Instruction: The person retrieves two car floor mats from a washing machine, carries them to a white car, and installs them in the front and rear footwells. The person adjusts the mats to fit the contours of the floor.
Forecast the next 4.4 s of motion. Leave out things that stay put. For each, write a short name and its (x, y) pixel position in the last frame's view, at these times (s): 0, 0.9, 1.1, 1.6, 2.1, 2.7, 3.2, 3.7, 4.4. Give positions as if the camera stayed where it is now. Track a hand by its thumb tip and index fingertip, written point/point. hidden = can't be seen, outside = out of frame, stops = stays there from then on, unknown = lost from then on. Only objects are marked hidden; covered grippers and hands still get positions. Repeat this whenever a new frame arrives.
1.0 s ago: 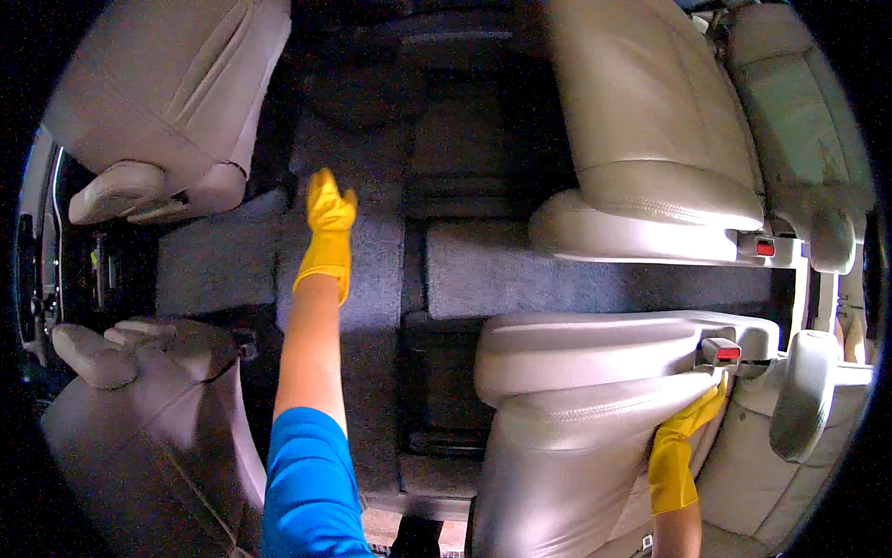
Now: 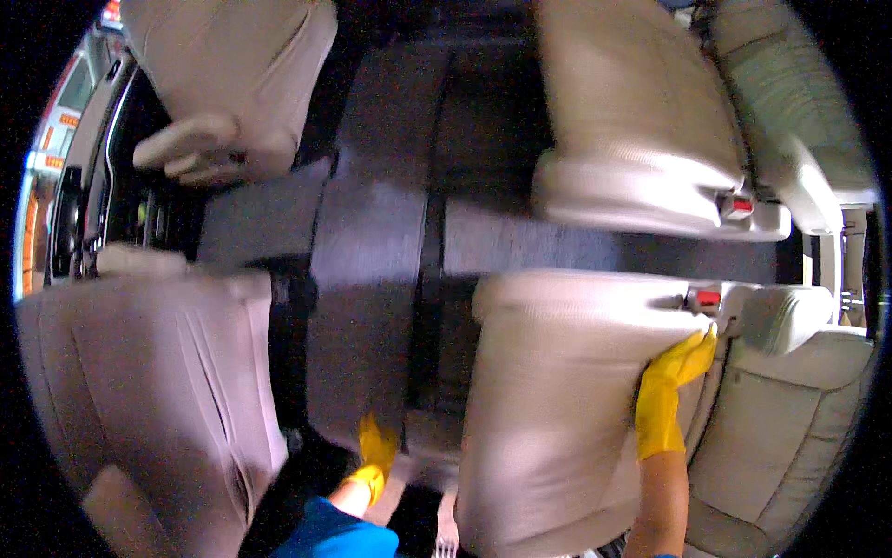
left hand: (390, 429)/(371, 413) (424, 518)/(419, 509) (424, 523)/(420, 514) (396, 516)/(396, 507) (375, 525)/(375, 516) (401, 553)/(401, 544) outside outside outside
right hand: (701, 328)/(713, 321) (701, 310)/(712, 313) (592, 422)/(626, 403) (396, 549)/(413, 538) outside outside outside outside (269, 513)/(272, 507)

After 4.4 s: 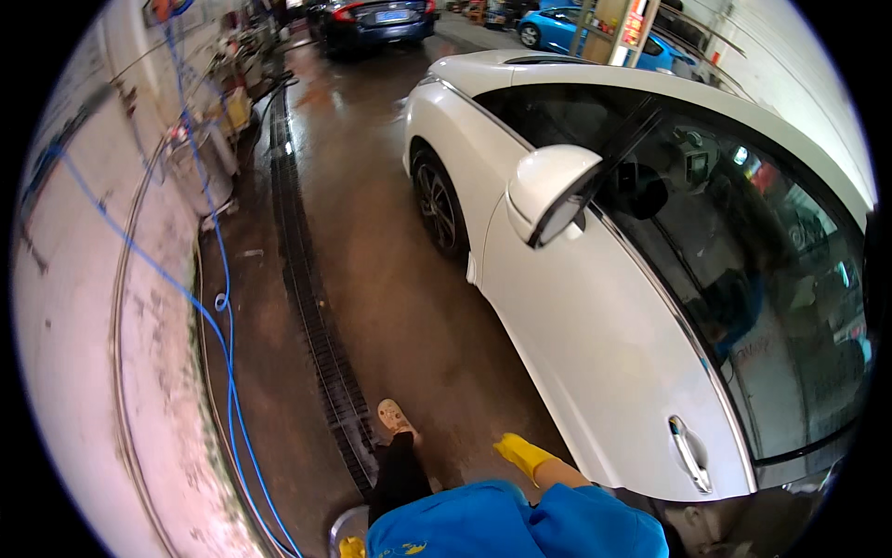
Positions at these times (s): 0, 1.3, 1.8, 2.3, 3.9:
left hand: (358, 526)/(356, 525) (314, 228)/(313, 233) (354, 99)/(355, 101) (362, 95)/(360, 100) outside
right hand: (495, 447)/(495, 443) (405, 140)/(412, 143) (411, 87)/(416, 91) (430, 51)/(434, 53) unknown

